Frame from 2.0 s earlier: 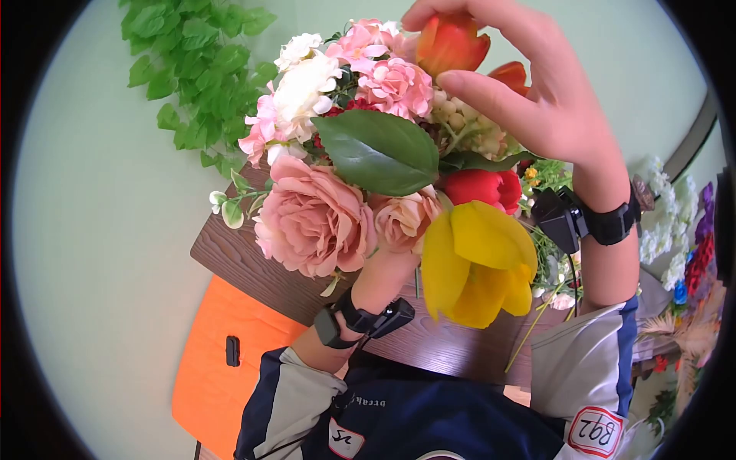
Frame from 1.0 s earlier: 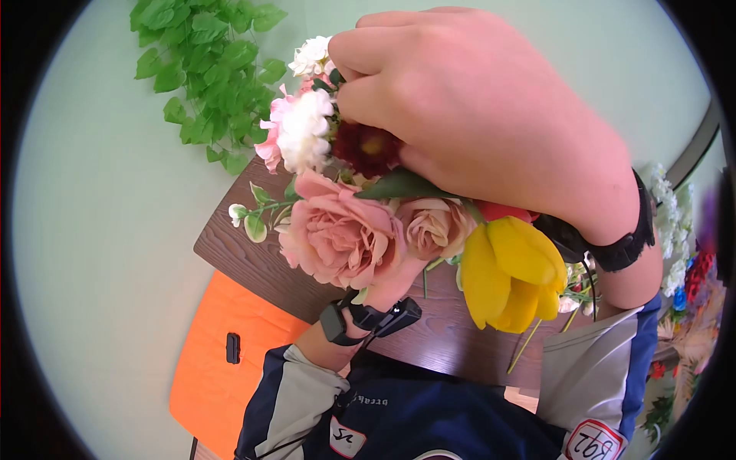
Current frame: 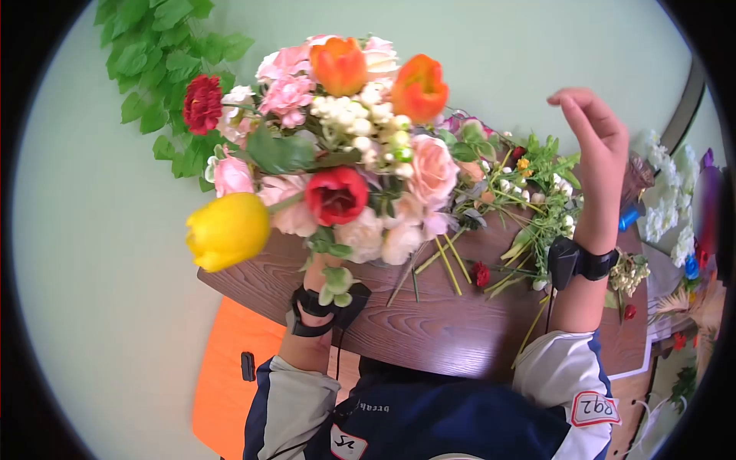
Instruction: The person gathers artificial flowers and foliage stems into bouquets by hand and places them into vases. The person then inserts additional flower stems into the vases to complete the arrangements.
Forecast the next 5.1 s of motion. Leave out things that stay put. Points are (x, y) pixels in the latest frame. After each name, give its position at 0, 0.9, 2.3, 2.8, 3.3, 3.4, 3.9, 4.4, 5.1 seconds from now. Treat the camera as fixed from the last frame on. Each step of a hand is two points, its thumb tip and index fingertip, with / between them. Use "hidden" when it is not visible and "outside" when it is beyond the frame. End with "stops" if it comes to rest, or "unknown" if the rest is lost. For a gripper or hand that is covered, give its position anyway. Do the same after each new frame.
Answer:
mixed colorful bouquet: (328, 155) (324, 148) (333, 144) (331, 146) (331, 141) (328, 143) (349, 149) (351, 140) (342, 176)
large magenta peony: (462, 124) (478, 127) hidden hidden hidden hidden outside (407, 9) (368, 62)
dark red daisy: (202, 105) (191, 120) (233, 102) (232, 106) (235, 98) (236, 97) (264, 85) (258, 76) (230, 111)
left hand: (366, 233)/(338, 201) (382, 231)/(353, 198) (391, 204)/(358, 178) (382, 208)/(354, 178) (375, 196)/(354, 171) (378, 196)/(358, 167) (393, 201)/(365, 167) (384, 206)/(374, 173) (397, 212)/(376, 176)
right hand: (562, 101)/(555, 97) (475, 156)/(478, 155) unknown

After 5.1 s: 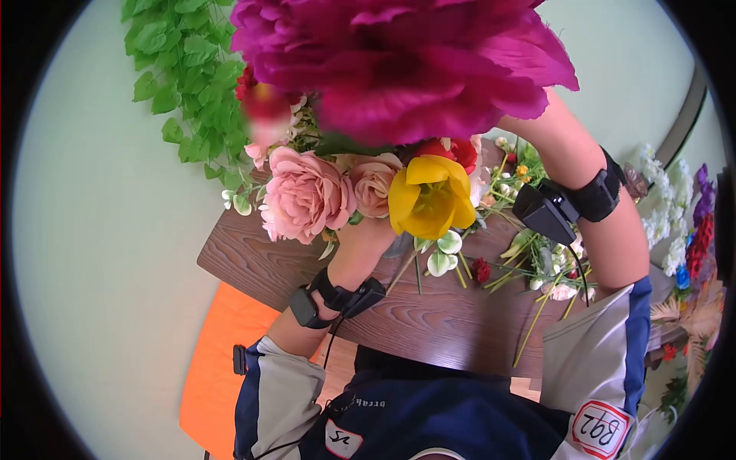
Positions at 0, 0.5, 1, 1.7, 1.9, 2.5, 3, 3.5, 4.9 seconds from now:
mixed colorful bouquet: (362, 167) (362, 187) (357, 201) (357, 185) (353, 188) (348, 184) (340, 155) (290, 109) (322, 59)
greenish clear glass vase: hidden hidden hidden hidden hidden hidden hidden (354, 178) (363, 121)
large magenta peony: (403, 63) (384, 90) (359, 113) (368, 95) (354, 104) (352, 101) (367, 88) (347, 47) (403, 31)
dark red daisy: (260, 94) (237, 106) (244, 93) (260, 104) (266, 88) (306, 77) (274, 82) hidden (372, 34)
left hand: (412, 204)/(394, 170) (424, 168)/(409, 140) (415, 176)/(402, 152) (414, 172)/(402, 153) (381, 209)/(370, 192) (374, 205)/(364, 191) (362, 206)/(346, 186) (326, 168)/(300, 149) (378, 147)/(350, 128)
right hand: (400, 76)/(379, 46) (439, 105)/(414, 41) (461, 36)/(431, 1) (411, 98)/(370, 83) (406, 127)/(375, 114) (401, 134)/(380, 123) (572, 136)/(566, 118) (573, 180)/(574, 180) (589, 165)/(591, 167)

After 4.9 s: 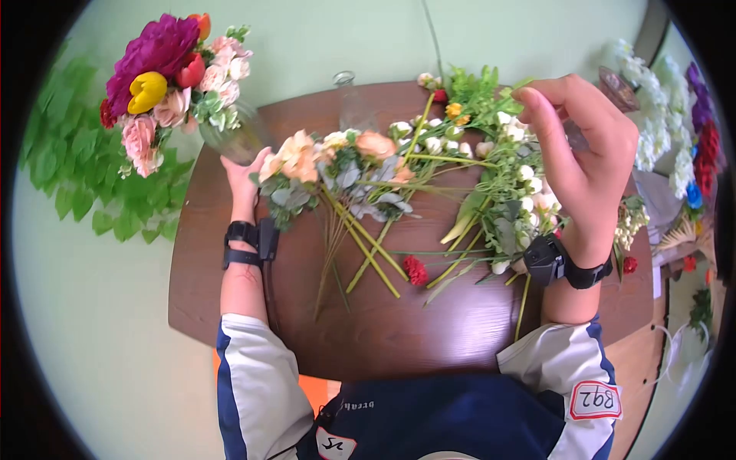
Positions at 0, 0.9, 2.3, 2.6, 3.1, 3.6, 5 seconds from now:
white rosebud sprig: (500, 184) (500, 184) (500, 184) (500, 184) (500, 184) (500, 184) (518, 132)
left hand: (266, 152)/(234, 143) (264, 164)/(252, 149) stops
right hand: (527, 95)/(532, 98) (553, 78)/(556, 89) (508, 97)/(517, 109) (503, 109)/(518, 121) (491, 187)/(494, 170) (421, 223)/(420, 217) (514, 110)/(527, 107)

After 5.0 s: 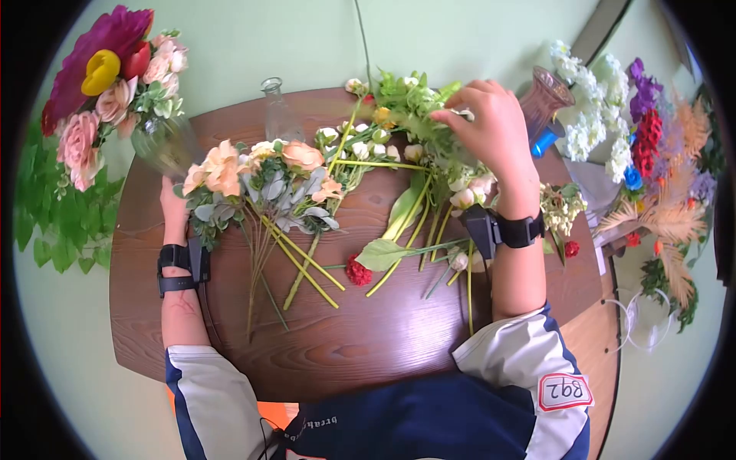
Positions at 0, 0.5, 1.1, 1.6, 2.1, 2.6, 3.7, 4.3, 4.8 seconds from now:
purple ribbed glass vase: (541, 103) (541, 103) (530, 112) (531, 117) (535, 126) (513, 176) (356, 320) (424, 339) (424, 339)
white rosebud sprig: (449, 132) (415, 145) (415, 145) (415, 145) (415, 145) (415, 145) (415, 145) (415, 145) (414, 137)
left hand: (191, 179)/(179, 169) (194, 178)/(179, 166) (198, 177)/(178, 167) (191, 180)/(179, 172) (191, 179)/(178, 166) (189, 179)/(177, 169) (204, 169)/(194, 158) (166, 199)/(154, 208) (302, 258)/(299, 236)
right hand: (446, 109)/(459, 107) (554, 96)/(561, 96) (560, 109)/(575, 97) (545, 104)/(556, 96) (561, 103)/(566, 99) (608, 195)/(604, 173) (454, 352)/(458, 332) (516, 327)/(488, 316) (413, 178)/(408, 153)

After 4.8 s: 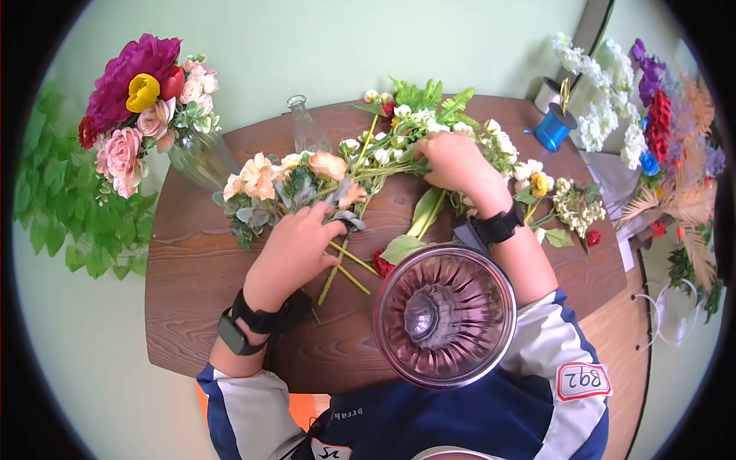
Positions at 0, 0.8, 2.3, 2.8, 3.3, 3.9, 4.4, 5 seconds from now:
peach flower bunch with gray leaves: (293, 193) (239, 206) stops
white rosebud sprig: (431, 140) (413, 174) (152, 69) (113, 89) (334, 128) (418, 148) (371, 105) (179, 99)
white rosebud sprig: (492, 149) hidden (460, 127) (440, 113) (474, 63) (482, 58) (481, 56) (503, 68)
white rosebud sprig: (370, 163) (370, 163) (370, 163) (370, 163) (370, 163) (364, 176) (392, 154) (379, 122)
left hand: (334, 253)/(331, 233) (265, 192)/(247, 194) (245, 168)/(242, 173) (216, 162)/(241, 177) (348, 205)/(366, 228) (361, 231)/(357, 228) (336, 192)/(329, 219) (266, 184)/(273, 222)
right hand: (433, 178)/(427, 155) (448, 120)/(441, 101) (445, 150)/(459, 145) (449, 126)/(450, 122) (502, 85)/(500, 74) (536, 91)/(530, 95) (552, 92)/(529, 78) (514, 99)/(502, 89)

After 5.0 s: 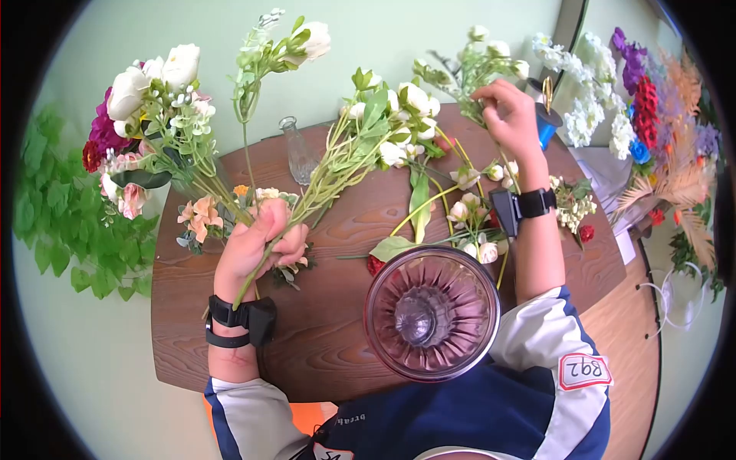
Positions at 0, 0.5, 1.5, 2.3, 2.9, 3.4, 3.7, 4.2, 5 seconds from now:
white rosebud sprig: (178, 127) (111, 159) (251, 154) (288, 234) (248, 224) (242, 184) (217, 180) (280, 240) (282, 226)
white rosebud sprig: (481, 75) (451, 137) (460, 129) (465, 86) (390, 146) (386, 160) (396, 169) (417, 232) (416, 227)
white rosebud sprig: (362, 138) (335, 83) (360, 123) (358, 123) (306, 135) (297, 135) (304, 137) (332, 143) (344, 146)
left hand: (261, 202)/(269, 237) (226, 216)/(247, 246) (301, 191)/(316, 204) (304, 234)/(309, 228) (305, 223)/(338, 234) (304, 215)/(341, 249) (299, 208)/(342, 245) (304, 261)/(308, 251) (318, 254)/(324, 250)
right hand: (492, 104)/(479, 96) (463, 152)/(455, 143) (457, 101)/(469, 81) (455, 101)/(460, 85) (381, 179)/(369, 153) (365, 169)/(356, 150) (357, 181)/(347, 159) (366, 213)/(364, 178) (377, 229)/(359, 198)

